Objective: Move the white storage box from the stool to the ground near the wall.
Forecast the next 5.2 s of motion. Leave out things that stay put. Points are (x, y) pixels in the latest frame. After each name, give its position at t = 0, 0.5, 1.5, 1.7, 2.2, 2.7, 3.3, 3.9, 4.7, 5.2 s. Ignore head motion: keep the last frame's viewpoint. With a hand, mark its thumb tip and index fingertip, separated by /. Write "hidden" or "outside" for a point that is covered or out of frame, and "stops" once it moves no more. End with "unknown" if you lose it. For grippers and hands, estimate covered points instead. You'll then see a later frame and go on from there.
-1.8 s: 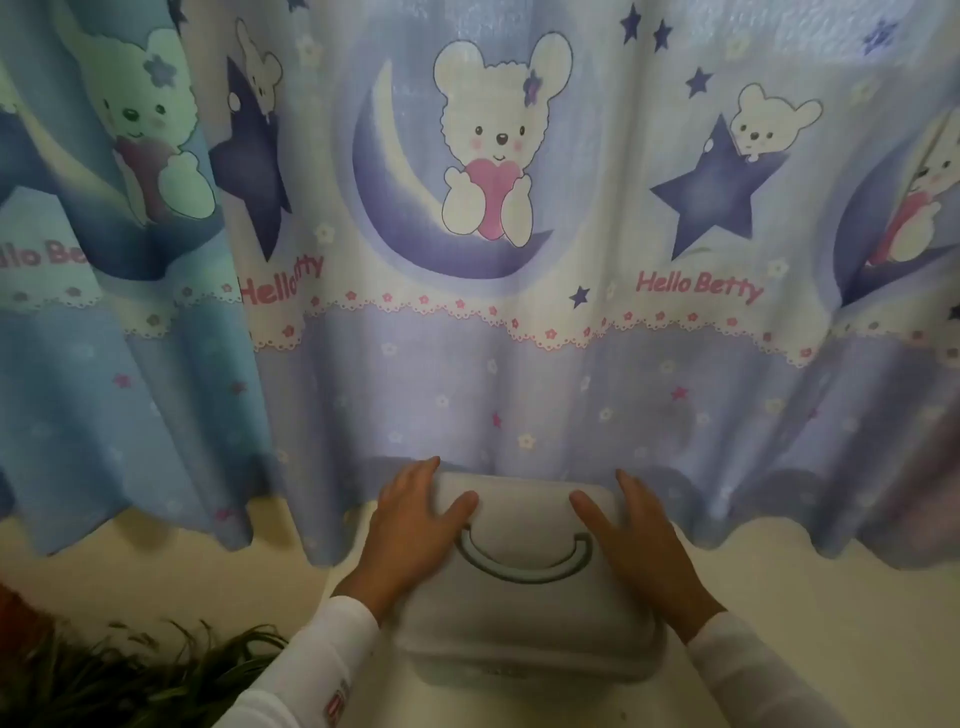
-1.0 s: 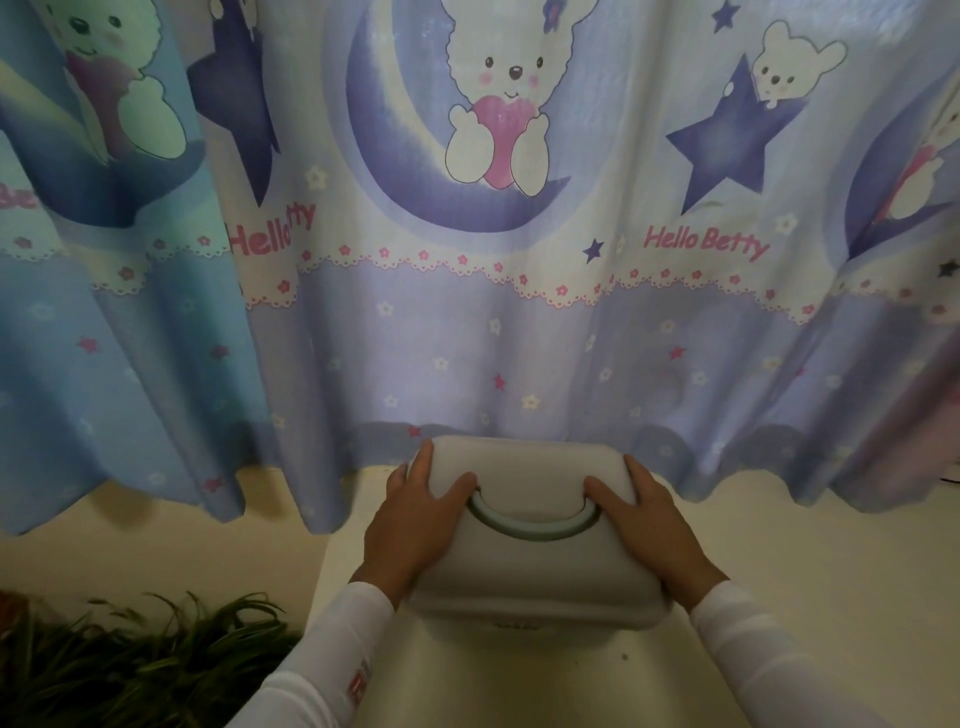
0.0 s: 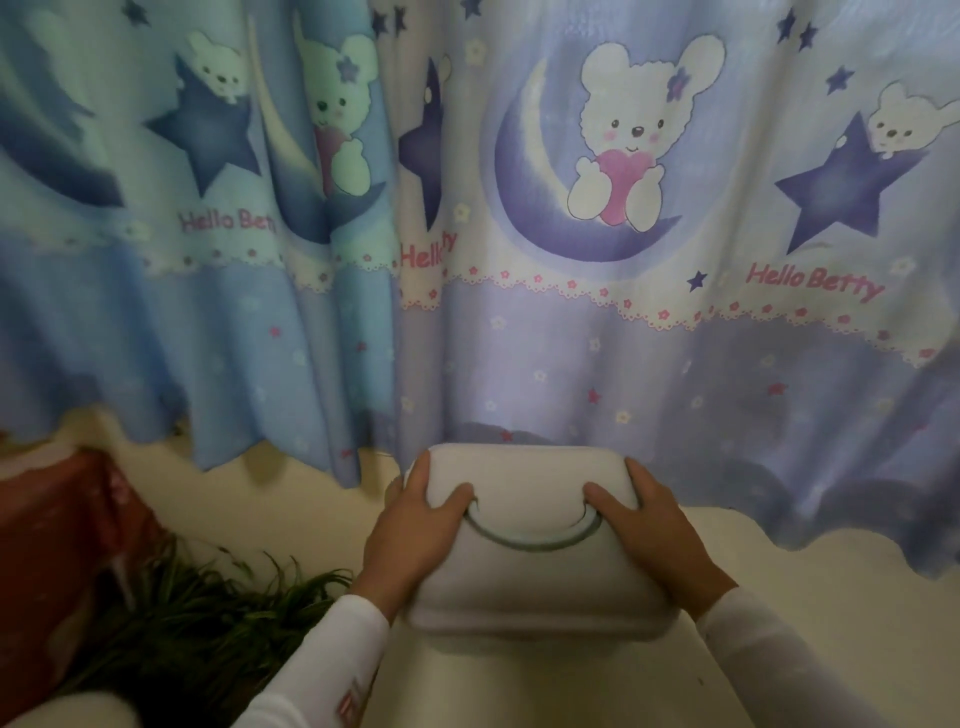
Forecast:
white storage box with curved handle: (535, 540) (399, 660) hidden hidden hidden hidden hidden hidden hidden hidden
left hand: (467, 478)/(425, 442) (297, 611)/(223, 578) unknown
right hand: (589, 483)/(620, 453) (443, 548)/(470, 496) unknown

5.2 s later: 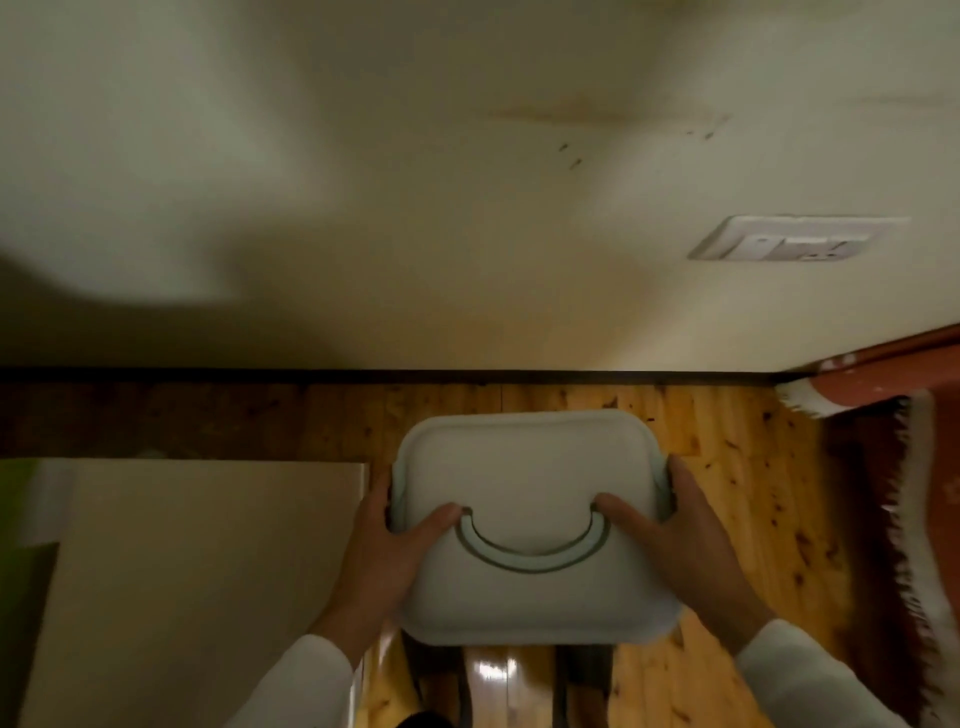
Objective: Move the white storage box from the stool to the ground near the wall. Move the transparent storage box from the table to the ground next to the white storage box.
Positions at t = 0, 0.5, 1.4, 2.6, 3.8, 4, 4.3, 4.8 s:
white storage box with curved handle: (533, 527) (508, 475) (496, 433) stops
left hand: (456, 503)/(398, 453) (441, 443)/(415, 430) (419, 405)/(436, 409) (446, 406)/(435, 400) (491, 438)/(478, 384) (512, 450)/(501, 364) unknown
right hand: (597, 497)/(643, 454) (549, 448)/(576, 434) (549, 406)/(565, 400) (545, 395)/(562, 387) (614, 399)/(646, 337) (700, 429)/(718, 322) unknown

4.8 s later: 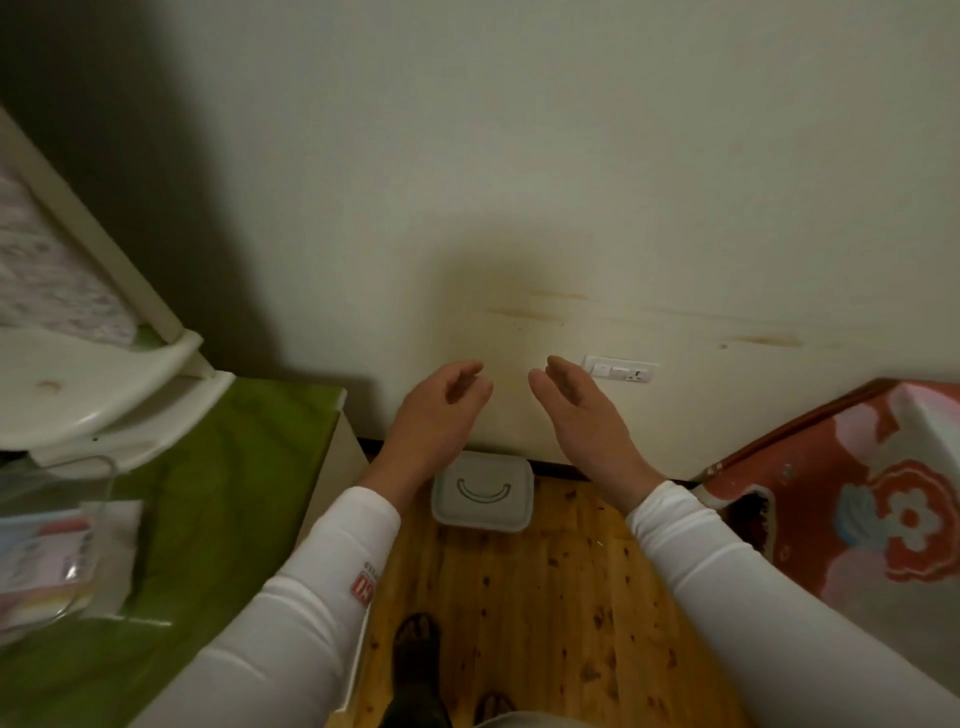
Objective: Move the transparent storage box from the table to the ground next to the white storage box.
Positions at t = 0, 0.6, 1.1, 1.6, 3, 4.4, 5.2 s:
transparent storage box: (45, 548) (45, 548) (45, 548) (45, 548) (64, 554) (404, 617) (482, 516)
left hand: (488, 377)/(485, 359) (225, 462)/(234, 430) outside outside outside (318, 585)/(331, 566) (431, 473)/(434, 467)
right hand: (531, 368)/(545, 351) (277, 424)/(318, 382) outside/(12, 494) outside/(23, 458) (24, 512)/(40, 545) (450, 620)/(441, 639) (541, 481)/(521, 517)

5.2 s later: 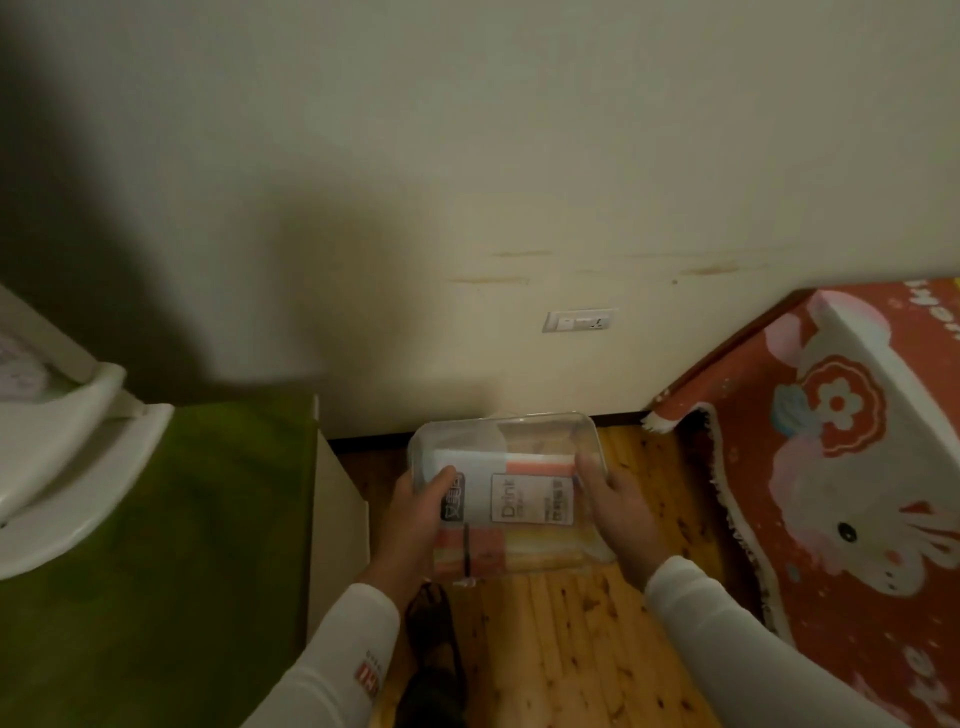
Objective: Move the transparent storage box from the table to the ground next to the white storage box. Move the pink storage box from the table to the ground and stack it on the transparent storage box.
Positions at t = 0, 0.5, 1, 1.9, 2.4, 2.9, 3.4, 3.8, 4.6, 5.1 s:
transparent storage box: (510, 498) (478, 476) (472, 460) (464, 462) stops
left hand: (453, 469)/(449, 461) (410, 427)/(423, 429) (421, 419)/(438, 426) (423, 430)/(435, 433) (423, 432)/(434, 436) (423, 430)/(435, 435) (425, 427)/(433, 436) (420, 427)/(428, 434) (428, 394)/(419, 398) (452, 366)/(436, 365)
right hand: (577, 452)/(558, 491) (515, 411)/(503, 432) (503, 413)/(495, 427) (490, 422)/(486, 433) (489, 425)/(486, 434) (489, 424)/(487, 433) (491, 427)/(490, 436) (490, 424)/(496, 422) (492, 401)/(503, 393) (496, 375)/(507, 364)

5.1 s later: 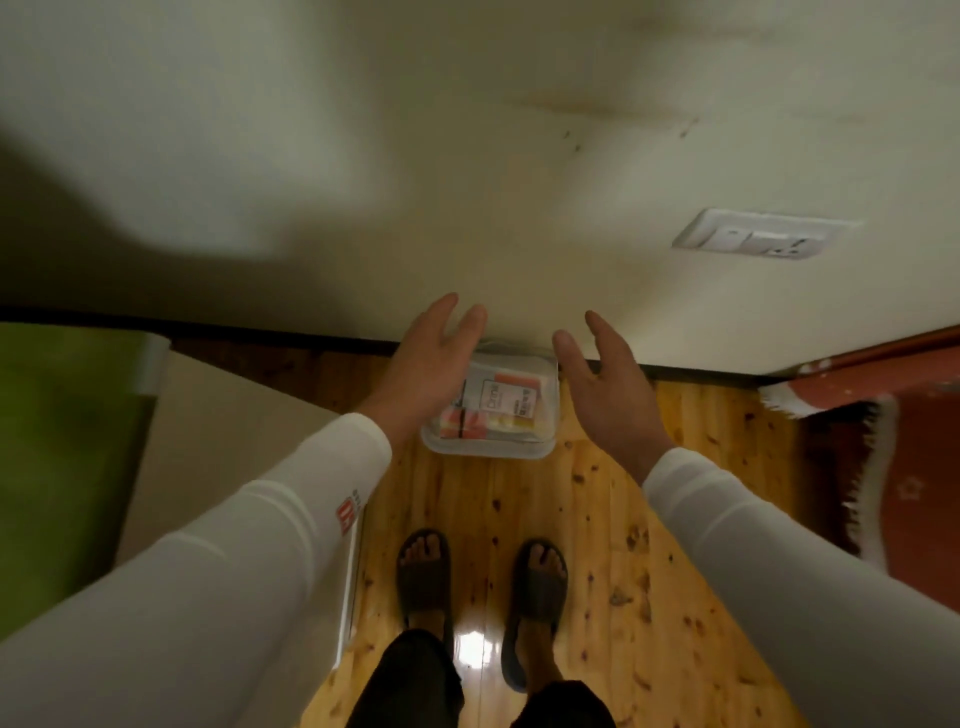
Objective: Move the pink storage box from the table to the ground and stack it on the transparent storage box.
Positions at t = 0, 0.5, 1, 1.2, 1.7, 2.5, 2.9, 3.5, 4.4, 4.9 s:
left hand: (478, 298)/(456, 285) (564, 201)/(504, 144) unknown
right hand: (564, 329)/(591, 304) (667, 294)/(712, 240) unknown

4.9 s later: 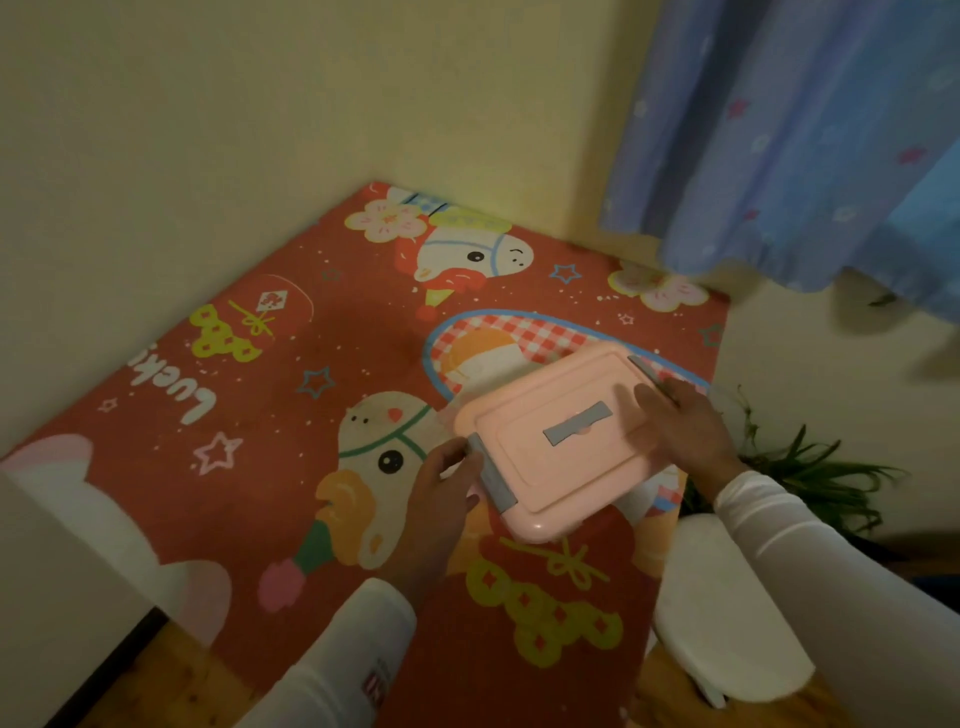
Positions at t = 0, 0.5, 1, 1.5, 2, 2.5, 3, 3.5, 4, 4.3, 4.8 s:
pink storage box with gray latches: (571, 437) (552, 447) (546, 464) (546, 466) (546, 466) (520, 471) (376, 536) outside outside outside outside
left hand: (477, 448)/(475, 438) (458, 430)/(454, 419) (455, 425)/(448, 408) (470, 434)/(436, 412) (484, 433)/(448, 405) (438, 440)/(415, 410) (252, 557)/(201, 516) outside unknown
right hand: (636, 386)/(647, 388) (635, 422)/(653, 416) (652, 480)/(654, 477) (631, 450)/(666, 442) (612, 450)/(654, 440) (580, 459)/(628, 445) (426, 518)/(471, 480) outside/(171, 647) outside outside outside

